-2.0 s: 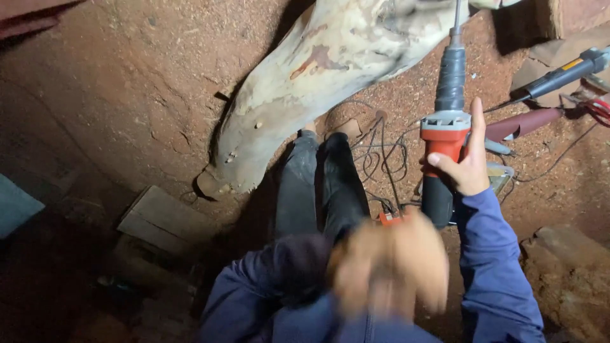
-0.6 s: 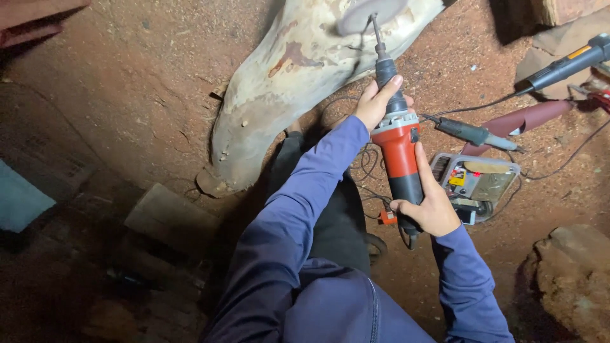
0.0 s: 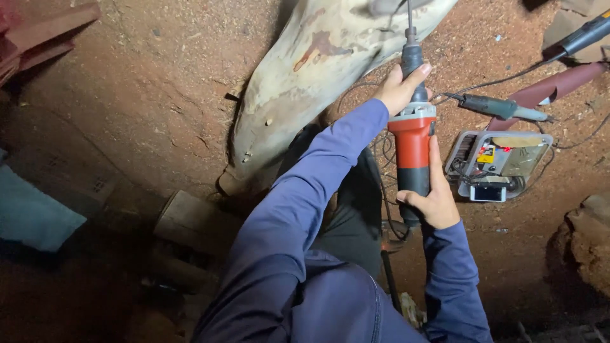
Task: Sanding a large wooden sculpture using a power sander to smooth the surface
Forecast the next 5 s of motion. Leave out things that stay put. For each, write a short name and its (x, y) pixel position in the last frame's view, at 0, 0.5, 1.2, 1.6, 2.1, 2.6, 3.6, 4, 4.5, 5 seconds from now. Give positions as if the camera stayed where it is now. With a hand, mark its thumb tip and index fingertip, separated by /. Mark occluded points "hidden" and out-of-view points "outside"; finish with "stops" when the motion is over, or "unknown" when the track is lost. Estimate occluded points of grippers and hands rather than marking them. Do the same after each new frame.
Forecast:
red and black power sander: (412, 133) (415, 129) (438, 131) (440, 129) (430, 137) (386, 152) (390, 163) (406, 158) (371, 162) (364, 166)
left hand: (441, 66)/(428, 76) (432, 63)/(426, 70) (442, 67)/(436, 70) (445, 65)/(439, 68) (446, 79)/(439, 82) (380, 99)/(375, 101) (403, 116)/(393, 114) (412, 111)/(408, 108) (365, 110)/(360, 116) (354, 122)/(350, 123)
right hand: (398, 191)/(436, 135) (402, 189)/(438, 132) (435, 194)/(462, 132) (438, 191)/(465, 130) (425, 196)/(453, 136) (402, 201)/(397, 151) (388, 210)/(399, 167) (408, 200)/(414, 161) (388, 204)/(380, 168) (384, 209)/(372, 173)

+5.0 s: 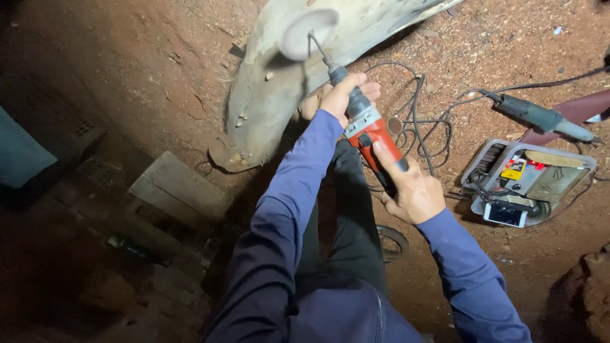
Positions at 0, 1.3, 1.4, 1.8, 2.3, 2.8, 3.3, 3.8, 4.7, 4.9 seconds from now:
red and black power sander: (370, 137) (333, 159) (337, 161) (338, 153) (332, 145) (342, 143) (323, 143) (306, 139) (302, 129) (296, 119)
left hand: (368, 75)/(362, 81) (348, 108)/(344, 99) (352, 111)/(346, 105) (342, 104)/(346, 94) (327, 95)/(334, 86) (337, 88)/(344, 81) (310, 89)/(322, 83) (306, 88)/(302, 95) (291, 71)/(295, 83) (286, 60)/(287, 75)
right hand: (385, 196)/(379, 147) (324, 202)/(344, 176) (327, 204)/(347, 179) (335, 200)/(351, 170) (340, 195)/(349, 164) (348, 196)/(355, 162) (339, 196)/(337, 156) (310, 199)/(316, 157) (311, 195)/(319, 151) (307, 187)/(314, 141)

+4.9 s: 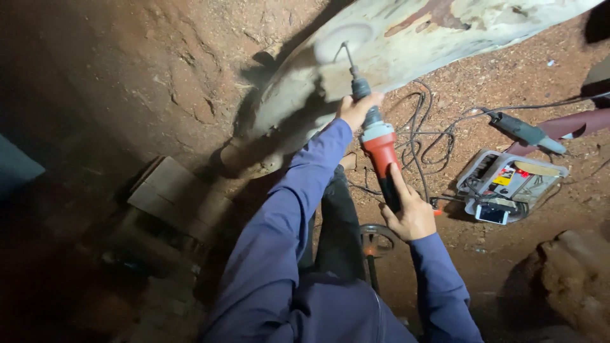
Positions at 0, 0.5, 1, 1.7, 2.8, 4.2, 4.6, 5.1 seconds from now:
red and black power sander: (380, 149) (370, 137) (361, 144) (392, 147) (487, 144) (488, 155) (487, 154) (508, 144)
left hand: (389, 98)/(370, 106) (383, 86)/(361, 93) (373, 94)/(355, 101) (402, 86)/(384, 88) (514, 120)/(488, 121) (509, 101)/(466, 106) (510, 101)/(466, 106) (552, 84)/(501, 88)
right hand: (383, 210)/(394, 168) (376, 199)/(385, 156) (369, 203)/(375, 160) (385, 210)/(405, 165) (483, 210)/(502, 160) (490, 212)/(500, 171) (490, 212)/(499, 171) (496, 205)/(515, 162)

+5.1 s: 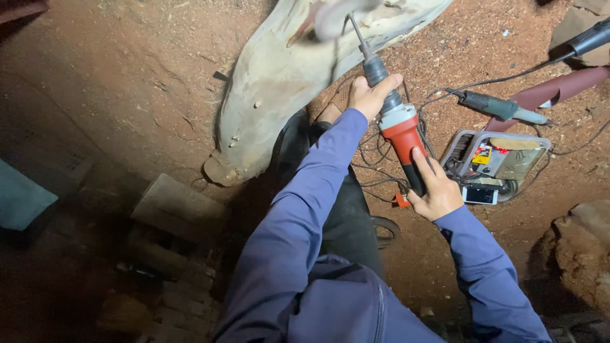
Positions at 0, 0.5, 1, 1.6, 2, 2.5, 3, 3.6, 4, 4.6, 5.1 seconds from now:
red and black power sander: (402, 133) (395, 135) (360, 127) (340, 124) (331, 138) (344, 119) (334, 107) (330, 118) (324, 132) (319, 146) (324, 150)
left hand: (411, 77)/(387, 83) (393, 79)/(372, 87) (351, 74)/(334, 82) (327, 72)/(316, 80) (320, 83)/(307, 88) (331, 57)/(316, 65) (323, 50)/(312, 63) (315, 59)/(313, 71) (311, 78)/(308, 81) (313, 90)/(309, 97) (319, 94)/(313, 98)
right hand: (411, 192)/(416, 149) (412, 194)/(410, 150) (387, 190)/(377, 143) (366, 186)/(354, 137) (347, 199)/(340, 149) (362, 187)/(357, 132) (358, 178)/(351, 123) (351, 185)/(345, 130) (343, 197)/(339, 143) (340, 208)/(336, 162) (346, 207)/(341, 163)

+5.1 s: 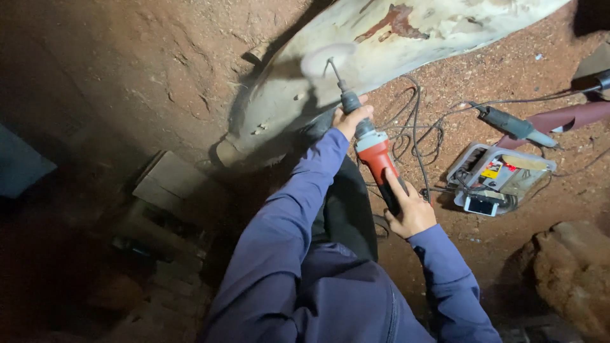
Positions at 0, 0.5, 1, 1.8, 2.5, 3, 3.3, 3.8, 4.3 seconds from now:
red and black power sander: (376, 156) (372, 162) (382, 163) (389, 120) (403, 109) (407, 120) (408, 94) (422, 94) (435, 92)
left hand: (385, 101)/(369, 102) (378, 113)/(362, 112) (390, 118)/(374, 112) (396, 64)/(374, 70) (405, 49)/(386, 66) (403, 57)/(399, 70) (414, 31)/(404, 48) (428, 25)/(421, 41) (443, 17)/(433, 26)
right hand: (388, 213)/(389, 171) (385, 216)/(384, 175) (390, 217)/(394, 177) (402, 187)/(405, 137) (424, 178)/(422, 121) (430, 187)/(427, 131) (421, 168)/(427, 109) (434, 173)/(439, 111) (445, 168)/(455, 105)

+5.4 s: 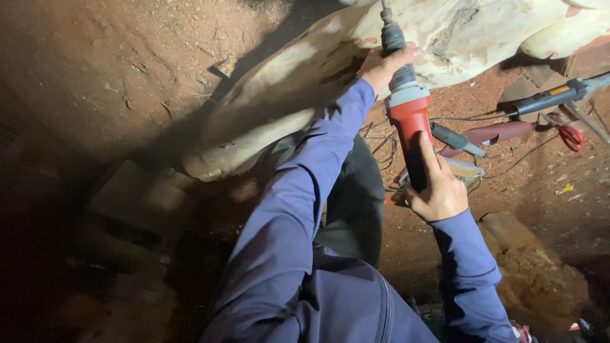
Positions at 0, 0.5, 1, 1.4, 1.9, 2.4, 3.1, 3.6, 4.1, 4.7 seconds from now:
red and black power sander: (410, 115) (406, 119) (405, 126) (403, 132) (394, 134) (369, 134) (405, 155) (408, 167) (417, 173) (411, 178)
left hand: (417, 54)/(415, 52) (407, 57)/(407, 54) (404, 67)/(404, 58) (404, 75)/(400, 72) (393, 79)/(391, 81) (374, 82)/(364, 88) (407, 104)/(401, 101) (411, 118)/(391, 119) (421, 129)/(400, 127) (422, 137)/(399, 134)
right hand: (407, 191)/(425, 135) (410, 192)/(423, 136) (414, 197)/(423, 141) (418, 202)/(419, 148) (403, 201)/(406, 149) (385, 196)/(384, 147) (421, 215)/(419, 169) (427, 221)/(420, 179) (432, 225)/(427, 184) (416, 228)/(420, 188)

